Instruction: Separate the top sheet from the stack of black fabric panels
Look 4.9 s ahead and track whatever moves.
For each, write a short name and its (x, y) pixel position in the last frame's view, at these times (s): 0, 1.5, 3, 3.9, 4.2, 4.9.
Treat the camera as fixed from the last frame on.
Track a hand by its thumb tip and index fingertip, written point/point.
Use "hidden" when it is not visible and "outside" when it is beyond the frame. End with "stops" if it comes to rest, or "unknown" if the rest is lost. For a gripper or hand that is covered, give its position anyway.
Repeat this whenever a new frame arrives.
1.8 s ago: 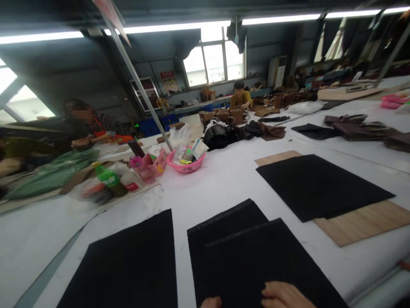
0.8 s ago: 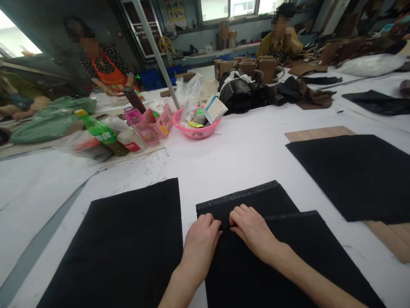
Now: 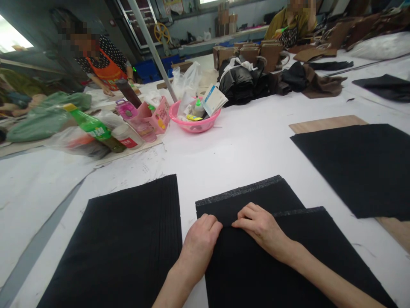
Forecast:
black fabric panel: (285, 270) (286, 269) (294, 272) (298, 277) (299, 276) (292, 278)
left hand: (218, 229)/(220, 234) (218, 232)/(224, 227) (219, 245)/(231, 226) (228, 241)/(239, 223) (228, 241)/(241, 223) (211, 239)/(225, 223)
right hand: (238, 223)/(233, 226) (238, 228)/(229, 226) (251, 222)/(242, 223) (265, 217)/(259, 221) stops

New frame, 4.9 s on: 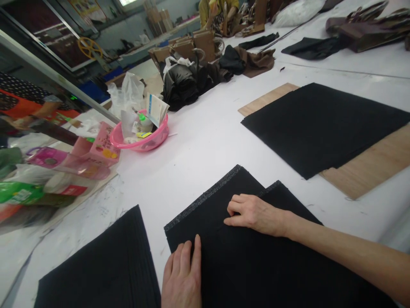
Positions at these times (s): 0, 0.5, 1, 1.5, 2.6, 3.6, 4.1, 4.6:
black fabric panel: (266, 269) (270, 273) (268, 268) (269, 266) (267, 262) (265, 252) (262, 248) (262, 248)
left hand: (188, 264)/(198, 239) (211, 252)/(217, 228) (217, 248)/(223, 224) (192, 261)/(200, 238) (228, 241)/(234, 218) (235, 231)/(242, 211) (238, 225)/(245, 205) (240, 224)/(247, 205)
right hand: (232, 218)/(228, 224) (232, 218)/(228, 224) (238, 212)/(234, 219) (240, 210)/(236, 217) (246, 207)/(242, 213) (254, 202)/(249, 208) (259, 197)/(255, 201) (262, 199)/(257, 202)

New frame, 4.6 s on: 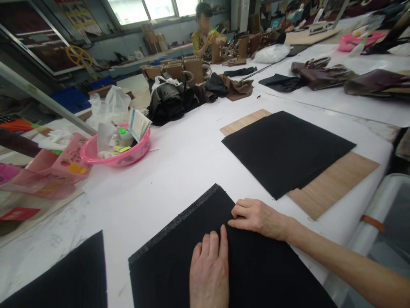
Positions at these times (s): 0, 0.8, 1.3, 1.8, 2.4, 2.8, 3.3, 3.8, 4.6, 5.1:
black fabric panel: (234, 281) (231, 278) (231, 276) (230, 271) (229, 269) (228, 266) (227, 264) (227, 261) (229, 259) (230, 257)
left hand: (214, 251)/(223, 229) (221, 245)/(229, 224) (227, 240)/(234, 223) (229, 239)/(236, 218) (230, 238)/(238, 218) (234, 234)/(242, 215) (234, 233)/(243, 214) (238, 230)/(246, 212) (240, 228)/(248, 209) (240, 227)/(248, 208)
right hand: (236, 222)/(232, 225) (241, 215)/(236, 219) (242, 216)/(237, 218) (248, 210)/(243, 215) (248, 209)/(244, 214) (250, 207)/(247, 211) (253, 205)/(248, 209) (254, 206)/(248, 209) (256, 203)/(251, 207) (260, 202)/(253, 206)

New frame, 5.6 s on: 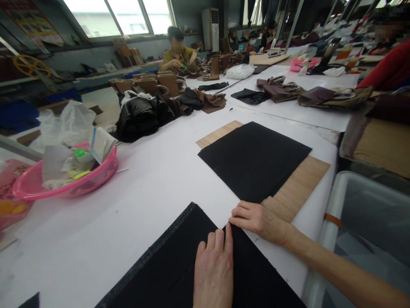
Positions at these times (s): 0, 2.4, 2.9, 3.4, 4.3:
black fabric panel: (208, 294) outside outside outside outside
left hand: (222, 250)/(228, 226) outside unknown
right hand: (236, 221)/(230, 225) (218, 248)/(217, 248) (221, 235)/(221, 237) (215, 245)/(216, 244) (211, 260)/(215, 266)

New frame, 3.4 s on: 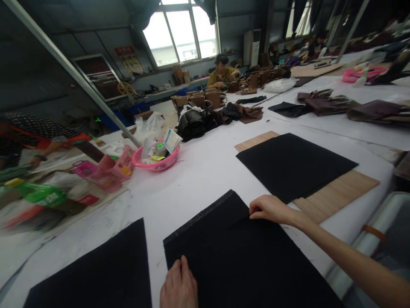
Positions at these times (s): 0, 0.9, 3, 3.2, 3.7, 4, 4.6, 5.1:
black fabric panel: (247, 279) (252, 287) (194, 307) (209, 296) (220, 300) (221, 302) outside outside
right hand: (250, 217)/(250, 217) (249, 219)/(251, 225) (213, 225)/(206, 228) (204, 221)/(191, 234) (208, 246)/(201, 241) (201, 248)/(204, 248) (211, 246)/(213, 250) (219, 254)/(226, 260)

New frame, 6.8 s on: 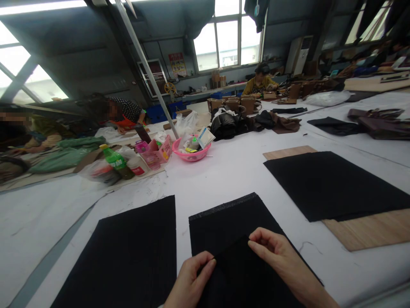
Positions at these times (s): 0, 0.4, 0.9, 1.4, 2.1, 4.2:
black fabric panel: (247, 287) (233, 273) (237, 270) (248, 278) (249, 285) (225, 279)
left hand: (217, 258)/(213, 276) (210, 262)/(209, 275) (207, 254)/(210, 244) (232, 245)/(238, 238) (228, 247)/(235, 249) (248, 231)/(243, 231)
right hand: (247, 240)/(249, 248) (249, 236)/(248, 240) (239, 233)/(241, 241) (239, 242)/(237, 248) (239, 251)/(239, 261) (287, 292)/(292, 304)

